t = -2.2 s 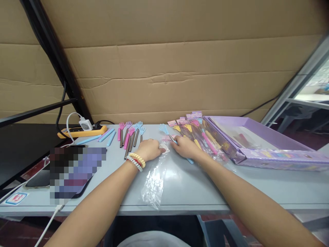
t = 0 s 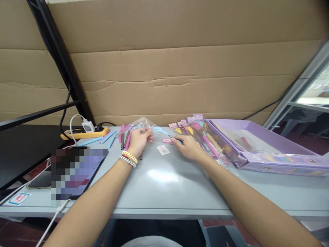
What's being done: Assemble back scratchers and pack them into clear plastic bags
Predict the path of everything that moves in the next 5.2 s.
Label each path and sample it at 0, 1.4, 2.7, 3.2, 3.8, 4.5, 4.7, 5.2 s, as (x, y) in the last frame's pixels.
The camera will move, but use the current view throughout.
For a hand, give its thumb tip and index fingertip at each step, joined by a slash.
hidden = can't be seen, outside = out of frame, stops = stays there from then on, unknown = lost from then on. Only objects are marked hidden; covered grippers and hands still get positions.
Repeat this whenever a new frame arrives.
blue back scratcher: (172, 138) hidden (167, 138) (156, 133) (156, 135) (154, 132) (152, 130) (147, 130)
clear plastic bag: (142, 126) (153, 130) (152, 130) (140, 125) (136, 120) (132, 118) (134, 118) (136, 123)
left hand: (152, 130)/(151, 131) (165, 134)/(169, 141) (167, 136)/(167, 136) (154, 125)/(156, 126) (166, 136)/(166, 136) (153, 124)/(154, 126) (157, 127)/(156, 128) (148, 122)/(148, 127)

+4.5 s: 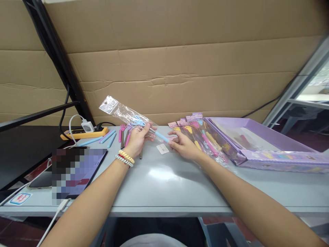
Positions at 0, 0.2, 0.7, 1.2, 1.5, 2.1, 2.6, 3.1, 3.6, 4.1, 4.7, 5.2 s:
blue back scratcher: (153, 131) (151, 129) (146, 129) (151, 130) (145, 126) (150, 127) (152, 129) (154, 129) (155, 127) (149, 124) (158, 124) (160, 126)
clear plastic bag: (131, 117) (133, 117) (135, 122) (145, 126) (140, 123) (147, 126) (151, 127) (153, 125) (153, 124) (148, 123) (157, 121) (159, 121)
left hand: (151, 123)/(152, 125) (155, 126)/(155, 127) (146, 121)/(147, 126) (158, 128)/(157, 132) (151, 123)/(151, 127) (160, 130)/(159, 134) (163, 132)/(162, 135) (166, 138)/(164, 136) (168, 139)/(164, 137) (163, 137)/(161, 134) (169, 145)/(167, 141) (170, 150)/(169, 143)
right hand: (168, 142)/(167, 136) (166, 142)/(167, 136) (165, 149)/(165, 146) (163, 153)/(171, 155) (166, 145)/(167, 145) (168, 147)/(165, 144) (165, 153)/(164, 143) (164, 155)/(165, 144) (165, 152)/(169, 147) (166, 151)/(166, 136) (170, 144)/(170, 146) (169, 145)/(172, 146)

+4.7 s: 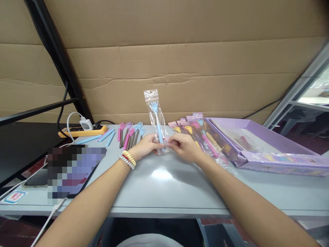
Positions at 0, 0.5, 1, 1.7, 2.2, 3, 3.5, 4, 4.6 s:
blue back scratcher: (158, 123) (160, 125) (161, 128) (164, 128) (167, 126) (163, 142) (163, 151) stops
clear plastic bag: (157, 121) (159, 121) (161, 124) (164, 123) (168, 119) (162, 140) (163, 150) stops
left hand: (169, 145)/(167, 141) (170, 150)/(169, 143) (171, 147)/(169, 145) (170, 148)/(169, 143) (169, 152)/(168, 146) (168, 160)/(156, 164) (156, 142)/(149, 146) (143, 136)/(143, 137) (158, 145)/(160, 139)
right hand: (169, 144)/(170, 146) (169, 145)/(171, 146) (166, 146)/(169, 146) (166, 146)/(173, 148) (165, 146)/(172, 152) (166, 156)/(173, 160) (168, 159)/(175, 161) (169, 159)/(180, 160) (169, 160)/(180, 161)

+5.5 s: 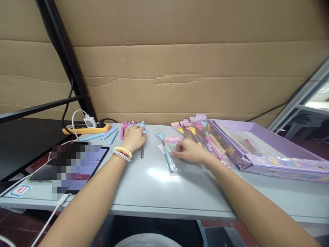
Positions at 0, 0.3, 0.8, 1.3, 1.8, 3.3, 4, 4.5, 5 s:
blue back scratcher: (166, 152) (166, 152) (166, 151) (165, 147) (163, 138) (158, 138) (164, 128) (163, 128) (164, 135)
clear plastic bag: (166, 150) (166, 150) (166, 149) (165, 144) (163, 136) (159, 136) (167, 125) (166, 126) (166, 135)
pink label card with white back: (164, 148) (164, 148) (164, 148) hidden hidden (168, 152) (181, 129) (197, 125) (192, 126)
left hand: (145, 133)/(145, 131) (131, 134)/(130, 133) (144, 135)/(143, 135) (172, 155)/(161, 160) (158, 149)/(159, 150) (157, 144)/(156, 137) (160, 138)/(159, 137) (155, 137)/(154, 135) (153, 142)/(153, 139)
right hand: (172, 154)/(182, 155) (172, 148)/(182, 152) (176, 177)/(176, 165) (168, 168)/(172, 161) (164, 153)/(168, 153) (169, 156)/(168, 154) (181, 134)/(182, 132) (194, 128)/(196, 128) (193, 129)/(193, 128)

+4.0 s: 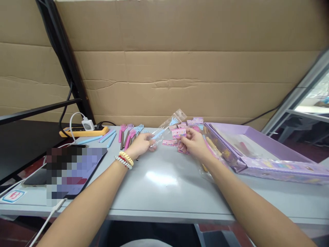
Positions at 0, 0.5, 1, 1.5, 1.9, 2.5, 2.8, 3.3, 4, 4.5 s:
blue back scratcher: (162, 131) (161, 131) (162, 138) (162, 139) (164, 137) (165, 138) (166, 138) (163, 138) (163, 139) (159, 137)
clear plastic bag: (165, 128) (164, 129) (164, 137) (165, 138) (167, 137) (167, 138) (168, 138) (166, 138) (165, 138) (161, 137)
pink label card with white back: (179, 132) (194, 128) (189, 129) (189, 129) (193, 129) (191, 130) (194, 129) (194, 128) (192, 129) (197, 129)
left hand: (158, 141)/(157, 140) (153, 140)/(152, 138) (151, 145)/(151, 142) (151, 145)/(152, 143) (152, 144)/(153, 142) (151, 144)/(152, 143) (151, 146)/(152, 143) (148, 145)/(149, 142) (147, 145)/(148, 143) (144, 143)/(146, 141)
right hand: (179, 137)/(180, 135) (191, 132)/(194, 131) (190, 132)/(190, 131) (189, 131)/(190, 122) (191, 131)/(196, 132) (188, 133)/(191, 137) (189, 133)/(194, 129) (192, 130)/(194, 131) (190, 132)/(197, 131) (192, 131)/(201, 131)

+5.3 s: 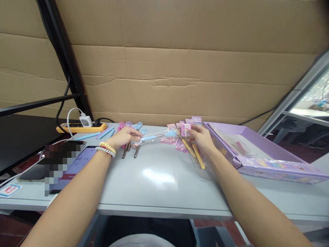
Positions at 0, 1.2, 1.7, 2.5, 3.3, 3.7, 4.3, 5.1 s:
blue back scratcher: (158, 137) (159, 138) (165, 140) (164, 126) (164, 123) (170, 121) (210, 137) (209, 140)
clear plastic bag: (160, 137) (162, 137) (167, 139) (164, 122) (161, 116) (169, 117) (209, 135) (208, 139)
pink label card with white back: (186, 129) (185, 132) (192, 131) (171, 98) (159, 80) (172, 85) (201, 120) (200, 119)
left hand: (144, 141)/(145, 140) (145, 143)/(146, 141) (150, 146)/(152, 144) (163, 141)/(160, 135) (171, 149)/(168, 143) (170, 144)/(164, 136) (163, 144)/(161, 139) (141, 141)/(138, 143)
right hand: (186, 131)/(186, 129) (187, 128)/(186, 130) (187, 132)/(191, 132) (169, 143)/(175, 140) (163, 153)/(164, 145) (167, 147)/(168, 144) (212, 147)/(212, 144) (173, 149)/(172, 151)

